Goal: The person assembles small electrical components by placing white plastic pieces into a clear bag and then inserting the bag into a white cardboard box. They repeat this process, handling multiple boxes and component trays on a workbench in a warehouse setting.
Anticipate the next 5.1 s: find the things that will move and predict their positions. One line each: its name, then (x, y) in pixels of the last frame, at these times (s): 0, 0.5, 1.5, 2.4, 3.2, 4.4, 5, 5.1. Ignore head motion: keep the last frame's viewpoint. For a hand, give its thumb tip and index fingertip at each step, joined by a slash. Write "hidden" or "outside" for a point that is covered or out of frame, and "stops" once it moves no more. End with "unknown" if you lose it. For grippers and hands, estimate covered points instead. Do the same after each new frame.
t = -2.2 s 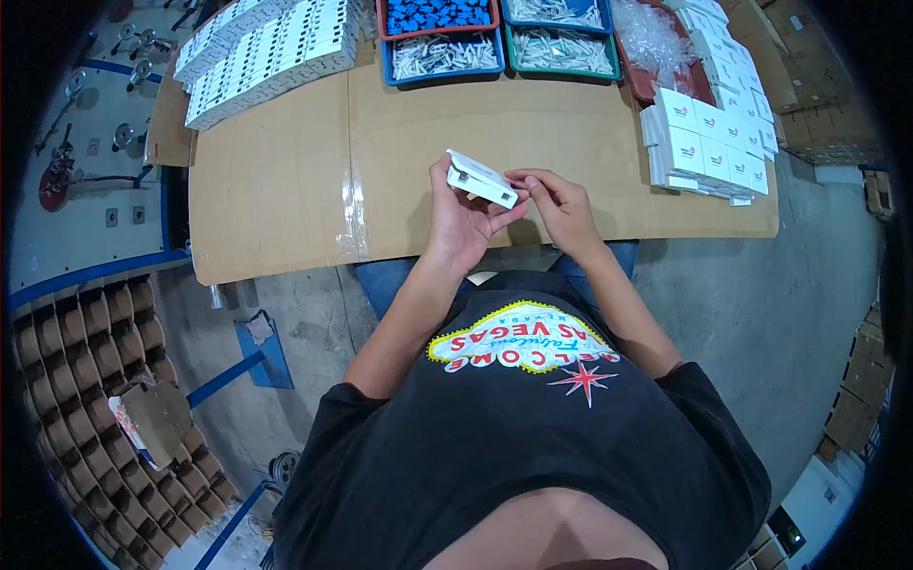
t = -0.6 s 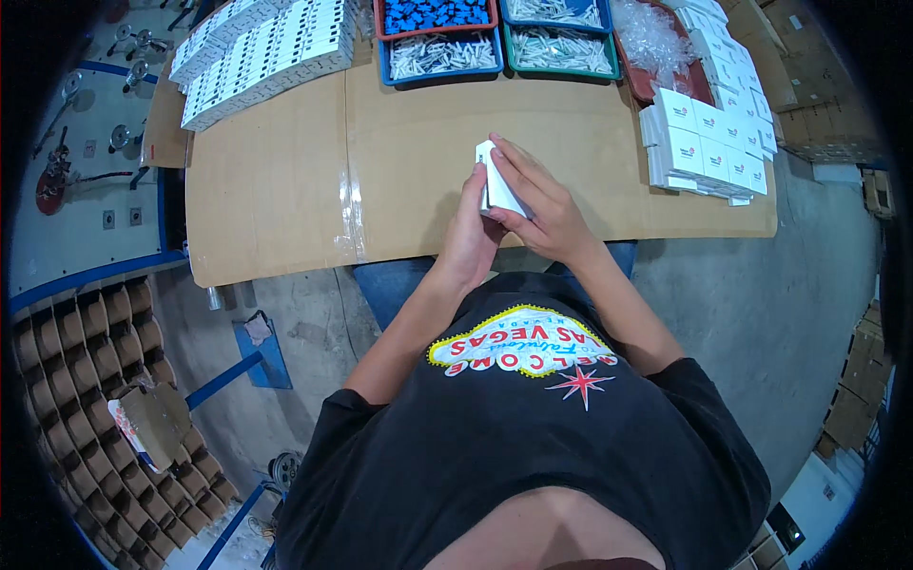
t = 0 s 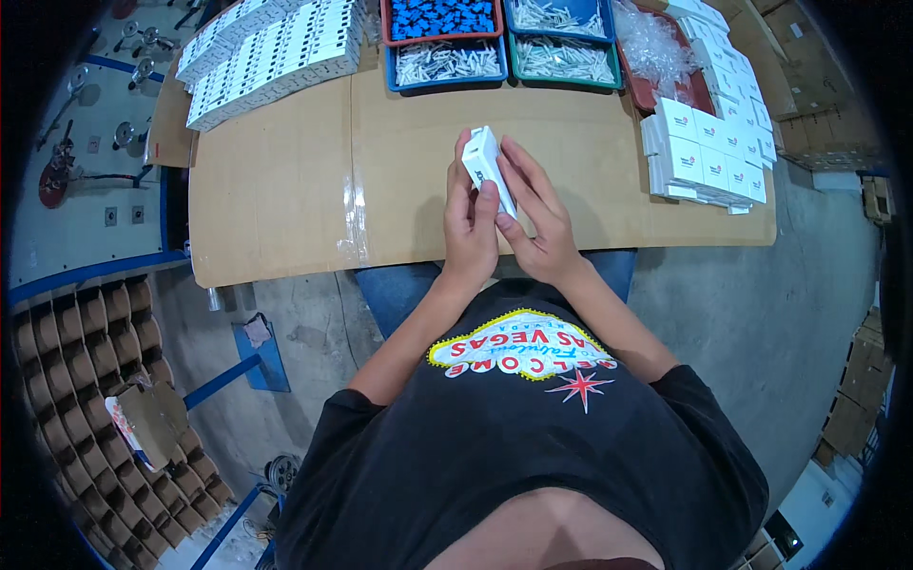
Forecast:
white square switch base: (482, 171) (481, 170) (500, 186) (489, 193) (454, 173) stops
white square cover plate: (496, 171) (499, 168) (524, 188) (546, 171) (555, 167) stops
left hand: (488, 181)/(471, 138) (495, 195)/(475, 145) (494, 173)/(514, 166) (470, 182)/(482, 186) (480, 198)/(427, 163) (476, 213)/(422, 173) stops
right hand: (495, 217)/(501, 159) (514, 209)/(505, 163) (508, 219)/(516, 160) (575, 156)/(565, 156) (548, 192)/(549, 173) (689, 44)/(689, 44) (671, 33)/(678, 36) (672, 30)/(676, 33)

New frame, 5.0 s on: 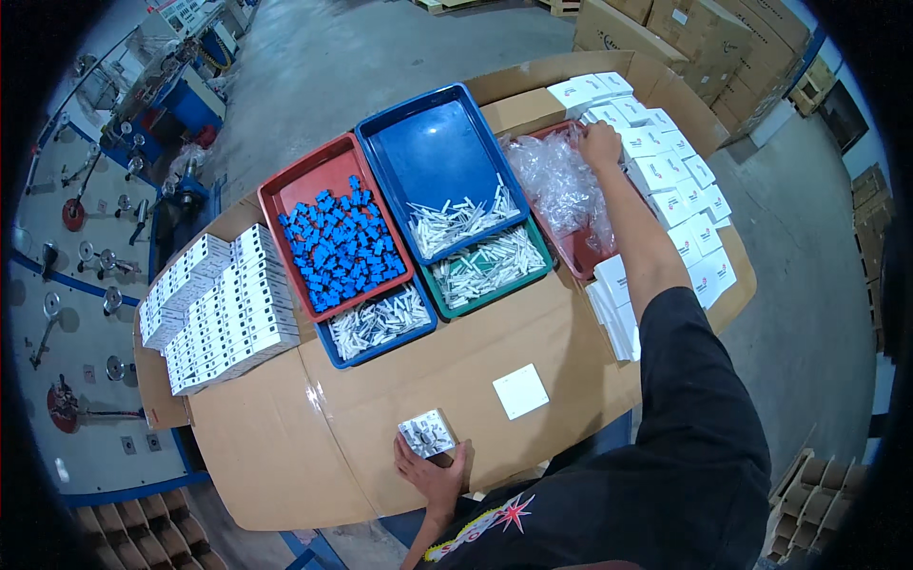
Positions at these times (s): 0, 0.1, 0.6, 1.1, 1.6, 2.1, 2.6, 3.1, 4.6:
white square switch base: (427, 435) (425, 435) (416, 486) stops
small clear plastic bag: hidden (583, 123) (544, 328) (509, 412) (474, 441) (479, 419) (474, 433) (463, 438) (460, 451)
left hand: (461, 447)/(398, 436) (460, 448)/(398, 437) (479, 410)/(476, 391) (434, 426)/(437, 420) (447, 434)/(461, 432) (390, 436)/(407, 435) (479, 440)/(473, 436) (471, 443)/(467, 441) (451, 449)/(453, 444)
right hand: (581, 136)/(588, 134) (580, 133)/(585, 133) (566, 335)/(563, 334) (542, 409)/(537, 407) (513, 433)/(506, 425) (498, 428)/(495, 427) (487, 449)/(488, 439) (485, 451)/(480, 440) (483, 452)/(480, 440)

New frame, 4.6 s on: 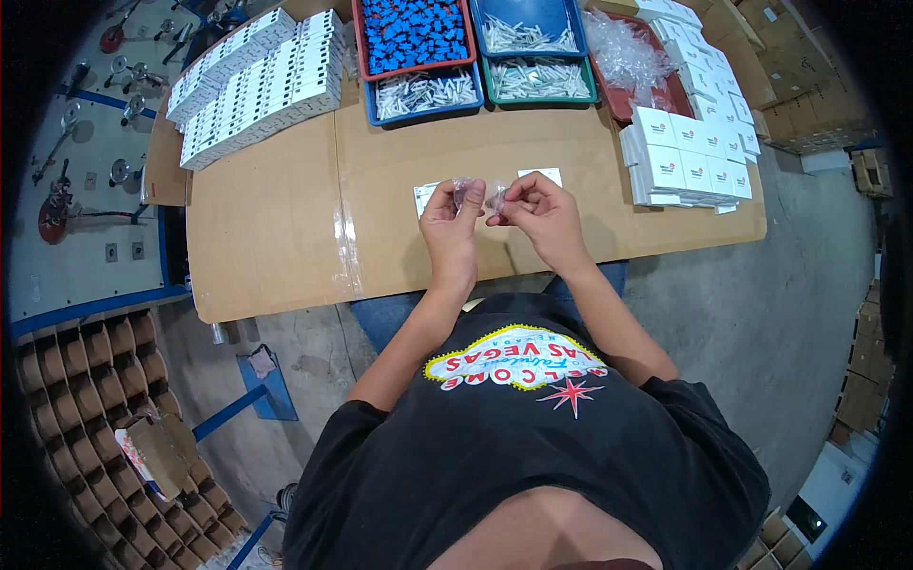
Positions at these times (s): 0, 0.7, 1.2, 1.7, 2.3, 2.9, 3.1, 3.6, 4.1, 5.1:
small clear plastic bag: (481, 197) (484, 193) (476, 188) (492, 203) (480, 223) (480, 230) (479, 228) (507, 240) (515, 246) (478, 208)
left hand: (475, 185)/(476, 187) (471, 186)/(483, 181) (457, 175)/(454, 161) (498, 223)/(491, 193) (500, 239)/(477, 194) (491, 255)/(478, 200) (489, 246)/(479, 198) (515, 243)/(511, 228) (524, 251)/(517, 231) (459, 185)/(498, 190)
right hand: (502, 207)/(503, 193) (503, 202)/(492, 200) (505, 198)/(496, 201) (505, 203)/(500, 205) (506, 205)/(493, 206) (526, 177)/(516, 177) (525, 180)/(515, 182) (543, 87)/(541, 81) (535, 41)/(540, 41) (515, 170)/(511, 160)

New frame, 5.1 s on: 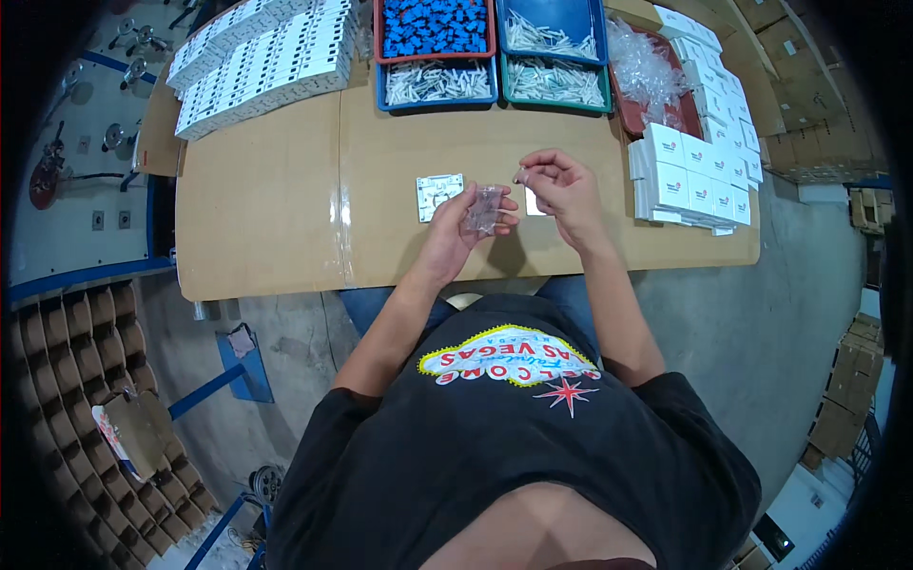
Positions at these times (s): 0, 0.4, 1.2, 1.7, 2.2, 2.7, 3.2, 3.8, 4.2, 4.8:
small clear plastic bag: (484, 208) (485, 220) (482, 219) (467, 215) (452, 227) (427, 203) (478, 201) (464, 209) (463, 205) (463, 200)
small metal screw: (519, 174) (494, 202) (487, 236) (464, 232) (467, 228) (471, 223) (475, 218) hidden hidden hidden
white plastic wall plug: hidden hidden hidden hidden hidden (471, 84) (497, 163) (466, 195) (463, 221) (463, 219)
left hand: (467, 183)/(505, 192) (473, 194)/(502, 203) (465, 191)/(498, 203) (450, 195)/(478, 199) (436, 209)/(464, 210) (399, 191)/(443, 185) (455, 178)/(497, 180) (448, 183)/(479, 185) (444, 185)/(478, 183) (436, 182)/(478, 184)
right hand: (527, 174)/(523, 162) (501, 200)/(499, 191) (475, 205)/(475, 220) (478, 160)/(474, 171) (468, 82)/(465, 74) (470, 89)/(467, 83) (504, 160)/(505, 150) (474, 189)/(470, 183) (461, 188)/(457, 193) (458, 178)/(449, 183)

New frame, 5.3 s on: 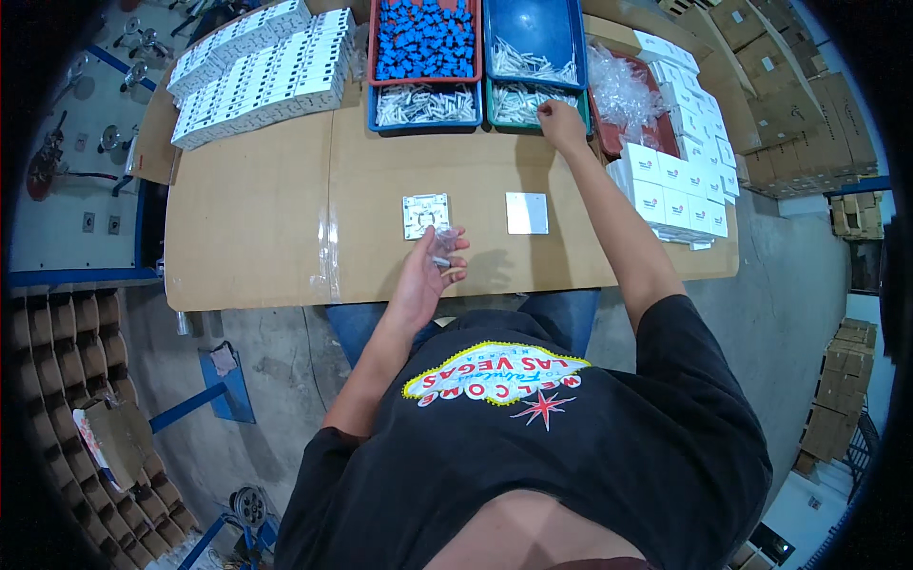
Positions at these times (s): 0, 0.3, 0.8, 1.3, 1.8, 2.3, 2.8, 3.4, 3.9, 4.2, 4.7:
small clear plastic bag: (444, 247) (448, 248) (440, 233) (454, 227) (448, 227) (446, 226) (448, 225) (450, 236) (456, 237) (450, 234) (449, 217)
white plastic wall plug: (441, 261) (444, 262) (440, 248) (451, 242) (446, 243) (446, 243) (448, 241) (447, 249) (452, 248) (448, 245) (448, 235)
small metal screw: hidden hidden (531, 111) (484, 187) (453, 210) (450, 225) hidden hidden hidden hidden hidden
white plastic wall plug: hidden hidden hidden hidden hidden hidden hidden hidden hidden (554, 69) (495, 171)
left hand: (426, 228)/(459, 232) (433, 230)/(465, 235) (421, 216)/(458, 218) (434, 205)/(474, 211) (429, 208)/(464, 208) (428, 208)/(461, 208) (427, 209)/(459, 209) (436, 218)/(468, 223) (445, 219)/(474, 225) (435, 213)/(470, 218) (423, 198)/(467, 197)
right hand: (537, 114)/(537, 111) (529, 112)/(531, 109) (529, 107)/(529, 105) (483, 189)/(482, 179) (465, 210)/(459, 201) (451, 206)/(451, 216) (441, 203)/(435, 218) (556, 84)/(553, 77) (549, 85)/(546, 81) (553, 75)/(554, 71) (503, 168)/(500, 159)

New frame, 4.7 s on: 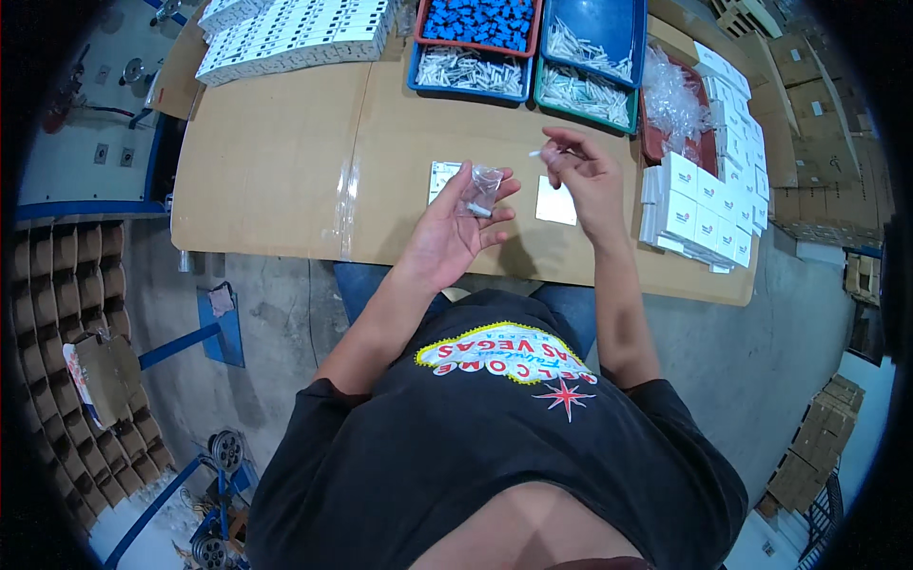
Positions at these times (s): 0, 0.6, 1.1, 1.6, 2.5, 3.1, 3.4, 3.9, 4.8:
small clear plastic bag: (482, 191) (483, 199) (483, 199) (481, 200) (447, 220) (451, 191) (467, 194) (472, 209) (478, 203)
white plastic wall plug: (538, 152) (493, 178) (484, 203) hidden hidden hidden hidden hidden hidden
thin white plastic piece: hidden hidden hidden hidden hidden (482, 100) (488, 163) (472, 194) hidden
left hand: (459, 167)/(505, 173) (467, 175)/(503, 183) (467, 175)/(502, 181) (465, 178)/(497, 184) (435, 202)/(464, 209) (423, 170)/(469, 171) (443, 173)/(488, 175) (451, 181)/(489, 187) (469, 191)/(474, 183)
right hand: (547, 151)/(545, 141) (503, 179)/(498, 170) (500, 176)/(486, 177) (485, 178)/(470, 181) (469, 76)/(465, 76) (487, 104)/(480, 96) (515, 158)/(509, 156) (481, 192)/(481, 184) (496, 196)/(498, 185)

